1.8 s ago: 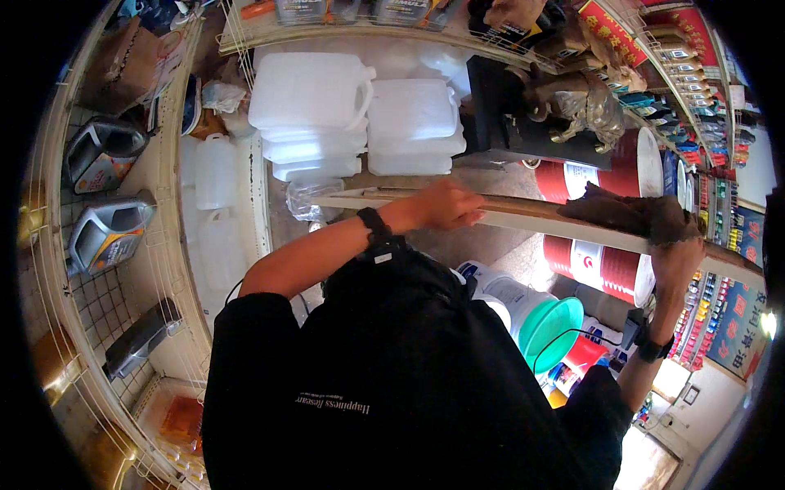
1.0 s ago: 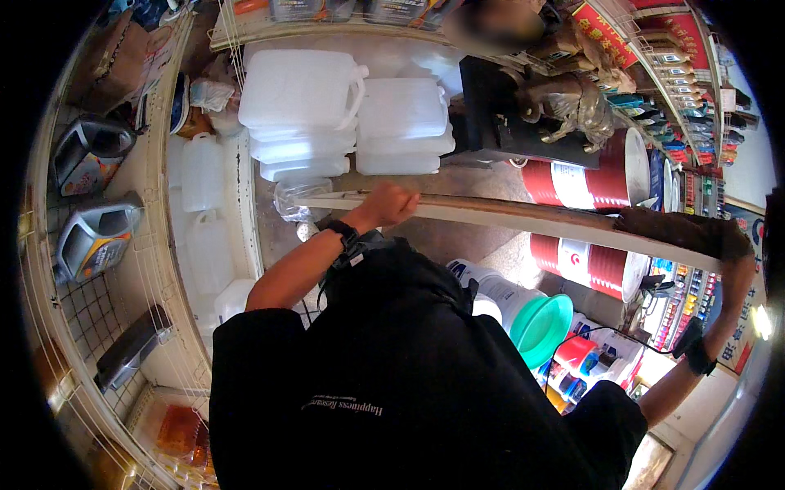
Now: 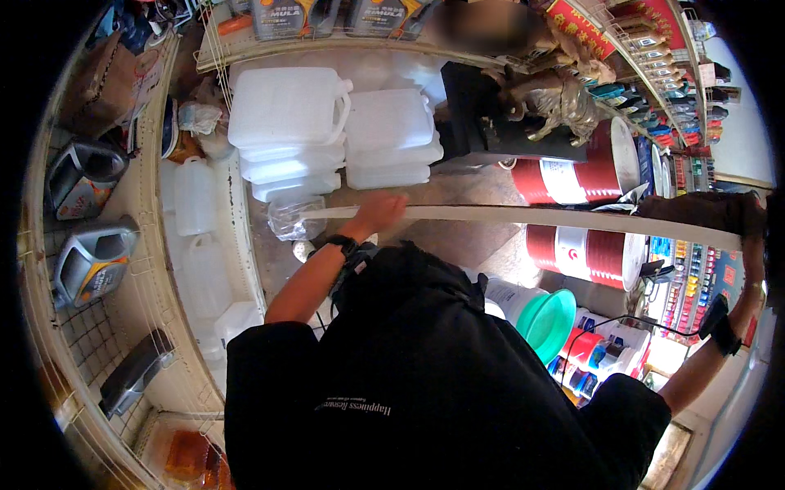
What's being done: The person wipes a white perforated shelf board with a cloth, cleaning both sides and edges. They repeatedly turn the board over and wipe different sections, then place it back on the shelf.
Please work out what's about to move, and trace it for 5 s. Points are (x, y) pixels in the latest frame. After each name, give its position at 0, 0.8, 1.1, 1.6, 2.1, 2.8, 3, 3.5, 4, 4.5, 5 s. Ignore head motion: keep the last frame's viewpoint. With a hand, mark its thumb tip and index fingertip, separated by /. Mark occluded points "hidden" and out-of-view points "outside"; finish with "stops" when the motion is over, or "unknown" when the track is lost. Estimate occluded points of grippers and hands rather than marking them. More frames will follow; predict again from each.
white perforated shelf board: (527, 217) (561, 190) (525, 193) (476, 187) (545, 128) (450, 140) (431, 141) (426, 136) (417, 147) (410, 157) (423, 182)
brown cleaning cloth: (708, 212) (592, 142) (547, 151) (486, 142) (472, 125) (597, 69) (601, 84) (618, 106) (483, 92) (470, 104) (470, 113)
left hand: (402, 202)/(393, 210) (543, 206)/(529, 186) (507, 209)/(506, 190) (459, 207)/(464, 180) (466, 191)/(448, 181) (406, 164)/(400, 164) (389, 159)/(391, 157) (369, 90)/(395, 123) (387, 79)/(413, 111) (377, 89)/(404, 129) (393, 103)/(411, 144)
right hand: (744, 209)/(746, 204) (622, 153)/(614, 129) (575, 160)/(570, 138) (511, 159)/(516, 163) (477, 153)/(486, 152) (693, 108)/(688, 68) (714, 165)/(715, 120) (710, 177)/(715, 162) (449, 101)/(465, 72) (429, 101)/(440, 74) (434, 106)/(446, 81)

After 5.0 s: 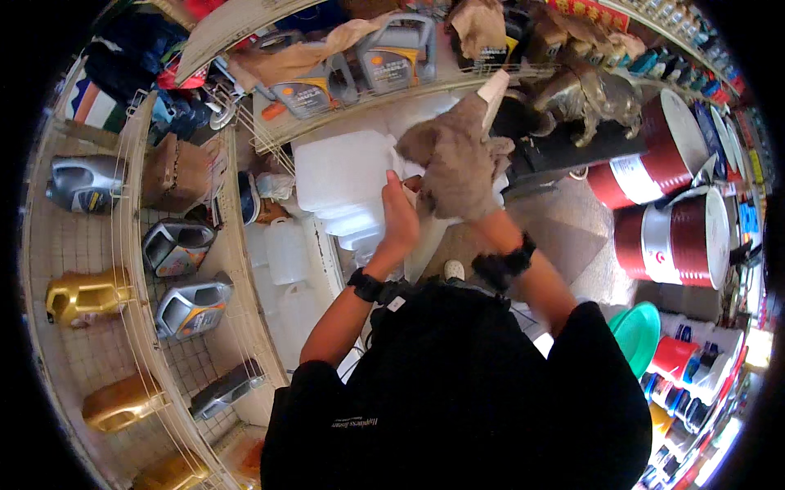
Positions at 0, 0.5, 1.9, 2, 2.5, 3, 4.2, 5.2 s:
white perforated shelf board: (429, 233) (442, 228) (450, 194) (440, 194) (412, 196) (430, 200) (452, 206) (461, 203)
brown cleaning cloth: (456, 159) (476, 151) (559, 118) (547, 120) (602, 129) (491, 117) (530, 133) (530, 135)
left hand: (386, 172)/(420, 199) (407, 172)/(431, 181) (364, 209)/(392, 212) (355, 210)/(384, 215) (323, 223)/(346, 225) (341, 224)/(367, 226) (340, 262)/(349, 251) (358, 260)/(377, 252)
right hand: (422, 163)/(423, 138) (444, 157)/(446, 136) (553, 110)/(563, 90) (546, 112)/(556, 90) (633, 136)/(627, 116) (494, 101)/(482, 92) (509, 121)/(508, 103) (516, 117)/(509, 115)

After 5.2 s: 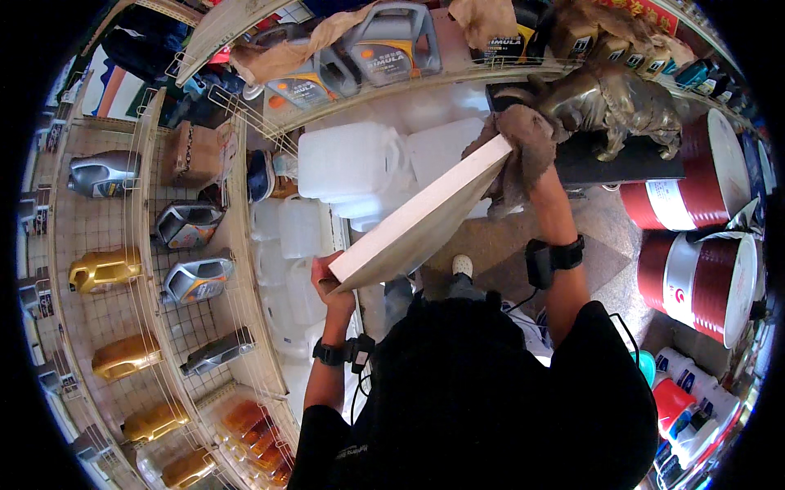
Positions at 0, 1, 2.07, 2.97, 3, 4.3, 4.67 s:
white perforated shelf board: (417, 223) (424, 209) (408, 196) (395, 208) (395, 207) (453, 219) (449, 210)
brown cleaning cloth: (520, 147) (496, 165) (475, 175) (483, 141) (488, 135) (552, 214) (551, 207)
left hand: (309, 268)/(331, 260) (328, 263)/(321, 247) (318, 247)/(307, 229) (317, 259)/(295, 244) (320, 261)/(295, 247) (324, 215)/(348, 239) (353, 221)/(347, 203)
right hand: (502, 125)/(497, 121) (486, 130)/(480, 124) (467, 162)/(476, 153) (464, 127)/(467, 116) (465, 116)/(468, 105) (533, 187)/(557, 162) (561, 168)/(555, 150)

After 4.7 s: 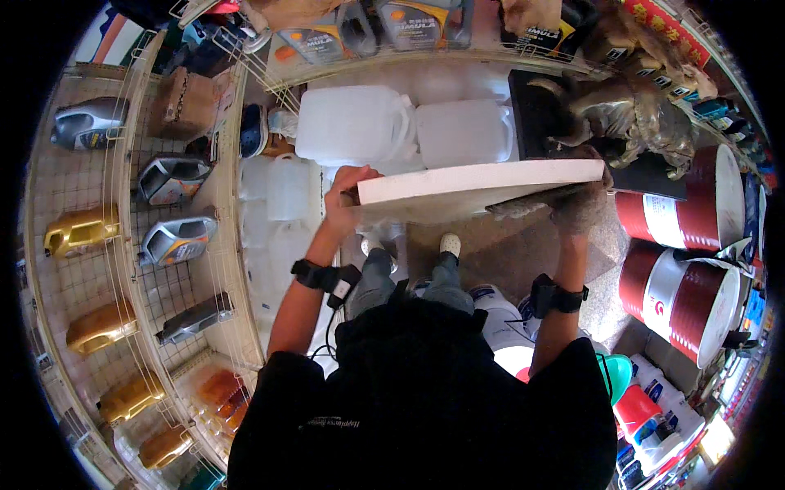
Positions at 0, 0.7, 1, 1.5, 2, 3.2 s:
white perforated shelf board: (472, 192) (432, 186) (420, 179) (446, 170) (440, 178) (436, 174)
brown cleaning cloth: (570, 206) (542, 184) (492, 243) (478, 190) (534, 166) (499, 184)
left hand: (363, 190)/(360, 170) (428, 195)/(428, 181) (452, 178)/(466, 156) (482, 153)/(509, 132) (465, 170)/(513, 138) (443, 179)/(483, 123)
right hand: (589, 170)/(583, 151) (579, 145)/(570, 119) (522, 264)/(584, 208) (467, 174)/(501, 162) (488, 142)/(514, 134) (448, 155)/(465, 143)

